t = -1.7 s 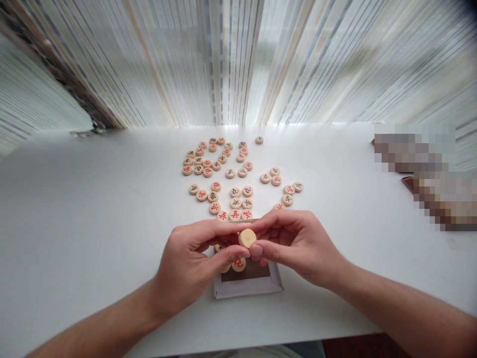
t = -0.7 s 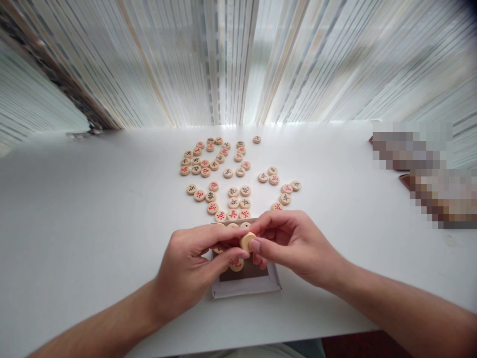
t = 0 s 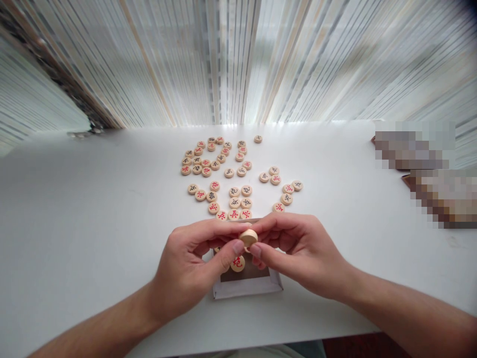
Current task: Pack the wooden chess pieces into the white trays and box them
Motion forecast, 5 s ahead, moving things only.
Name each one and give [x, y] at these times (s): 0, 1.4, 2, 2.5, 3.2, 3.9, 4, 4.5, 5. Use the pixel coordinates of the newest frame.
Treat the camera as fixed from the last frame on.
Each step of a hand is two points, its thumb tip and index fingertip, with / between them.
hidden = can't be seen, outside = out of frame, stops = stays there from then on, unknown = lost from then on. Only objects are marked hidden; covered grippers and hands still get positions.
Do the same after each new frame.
wooden chess piece with black cannon character: [249, 238] [250, 258] [254, 266] [253, 264] stops
left hand: [243, 243]/[252, 230] [228, 228]/[242, 227] [228, 230]/[239, 227] [228, 229]/[240, 226] [228, 228]/[239, 225] [210, 205]/[218, 203] [211, 205]/[218, 202] [212, 206]/[220, 204] [214, 207]/[220, 205]
right hand: [244, 270]/[242, 242] [248, 265]/[253, 260] [256, 271]/[266, 271] [257, 268]/[267, 278] [257, 267]/[265, 274] [259, 194]/[250, 190] [256, 193]/[246, 187] [248, 194]/[239, 192] [247, 194]/[239, 190]

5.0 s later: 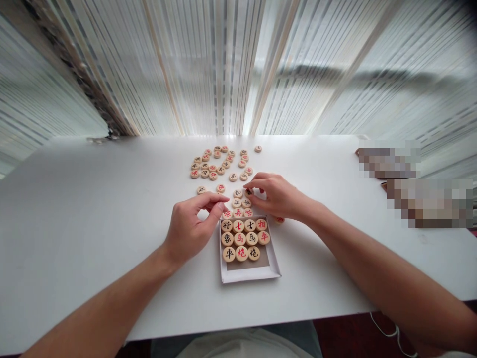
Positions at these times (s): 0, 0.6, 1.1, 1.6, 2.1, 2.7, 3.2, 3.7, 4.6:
wooden chess piece with black cannon character: [238, 194] [239, 193] [248, 196] [244, 221] [247, 218] [247, 221] [248, 220] [248, 214] [255, 228]
left hand: [223, 203]/[228, 203] [223, 204]/[229, 203] [225, 204]/[231, 202] [246, 219]/[254, 228] [249, 223]/[258, 226] [257, 234]/[263, 232] [253, 228]/[255, 225] [256, 236]/[254, 212] [257, 246]/[263, 229]
right hand: [250, 195]/[242, 192] [240, 196]/[236, 199] [245, 200]/[247, 199] [246, 221]/[239, 221] [244, 231]/[239, 220] [245, 233]/[243, 225] [246, 231]/[242, 217] [247, 230]/[240, 210] [244, 237]/[256, 242]

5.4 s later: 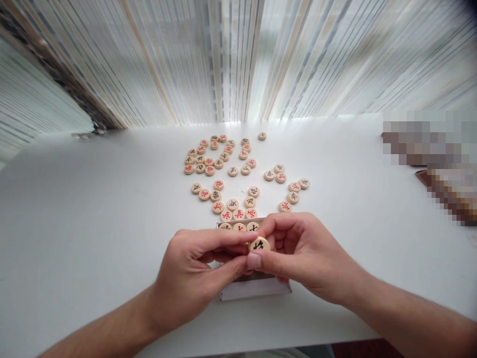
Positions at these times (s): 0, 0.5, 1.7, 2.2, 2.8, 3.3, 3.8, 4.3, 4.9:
wooden chess piece with black cannon character: [259, 248] [260, 250] [251, 237] [252, 234] [248, 231] [250, 233] [253, 240] [258, 250] [253, 239]
left hand: [253, 260]/[270, 237] [260, 270]/[277, 243] [246, 248]/[252, 231] [246, 245]/[249, 228] [252, 238]/[256, 214] [247, 233]/[258, 225] [254, 255]/[260, 226] [257, 261]/[274, 235] [255, 249]/[265, 221]
right hand: [244, 283]/[255, 254] [244, 277]/[261, 263] [251, 247]/[246, 235] [253, 243]/[246, 226] [250, 251]/[245, 220] [249, 255]/[247, 230] [249, 244]/[258, 256] [245, 262]/[258, 260] [251, 262]/[258, 249]

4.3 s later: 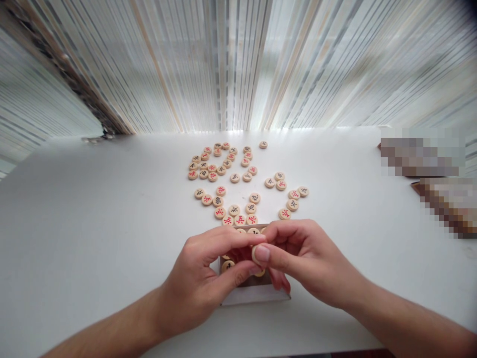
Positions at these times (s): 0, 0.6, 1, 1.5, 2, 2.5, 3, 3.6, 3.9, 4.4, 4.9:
wooden chess piece with black cannon character: [259, 255] [255, 244] [264, 255] [260, 251] [260, 253] [260, 250] [255, 251] [257, 246] [255, 243] [261, 247] [269, 273]
left hand: [259, 265]/[275, 241] [257, 253]/[267, 227] [258, 264]/[276, 242] [259, 260]/[273, 238] [258, 262]/[274, 241] [258, 258]/[273, 238] [250, 248]/[269, 235] [249, 255]/[264, 245] [246, 251]/[255, 236] [241, 232]/[251, 235] [240, 232]/[248, 245]
right hand: [248, 266]/[259, 264] [254, 265]/[260, 254] [247, 284]/[269, 263] [261, 239]/[270, 261] [255, 272]/[270, 260] [255, 280]/[267, 260] [248, 270]/[263, 262] [249, 265]/[252, 242] [254, 256]/[251, 238] [262, 256]/[256, 243] [272, 279]/[265, 268]

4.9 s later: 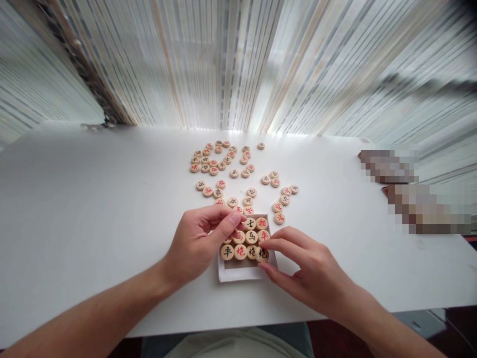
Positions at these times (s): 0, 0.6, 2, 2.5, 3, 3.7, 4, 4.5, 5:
left hand: [241, 216]/[248, 227] [241, 215]/[247, 226] [227, 202]/[232, 208] [229, 204]/[234, 209] [228, 206]/[233, 211] [215, 187]/[219, 190] [212, 189]/[212, 185] [218, 194]/[219, 191] [219, 196]/[220, 192]
right hand: [266, 260]/[260, 250] [259, 260]/[254, 256] [259, 196]/[243, 189] [259, 199]/[254, 198] [260, 200]/[254, 196] [289, 178]/[285, 176] [289, 177]/[285, 179] [290, 185]/[285, 188] [288, 196]/[284, 197]

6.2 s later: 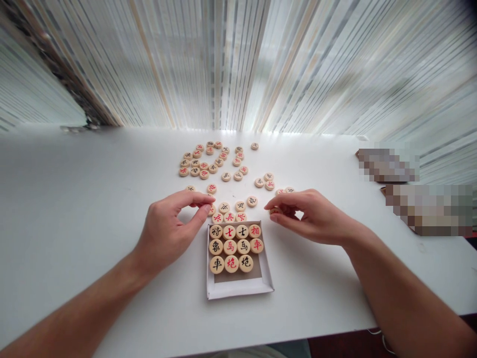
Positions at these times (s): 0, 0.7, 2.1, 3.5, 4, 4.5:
wooden chess piece with red soldier character: [275, 213] [249, 234] [243, 238] [247, 245] [252, 253] [249, 253]
left hand: [210, 205]/[213, 202] [239, 243]/[241, 234] [242, 243]/[251, 227] [245, 254]/[258, 233] [242, 262]/[269, 243] [248, 264]/[264, 241]
right hand: [274, 216]/[268, 215] [243, 236]/[249, 235] [245, 237]/[241, 239] [246, 252]/[250, 247] [240, 274]/[257, 255] [242, 262]/[254, 258]

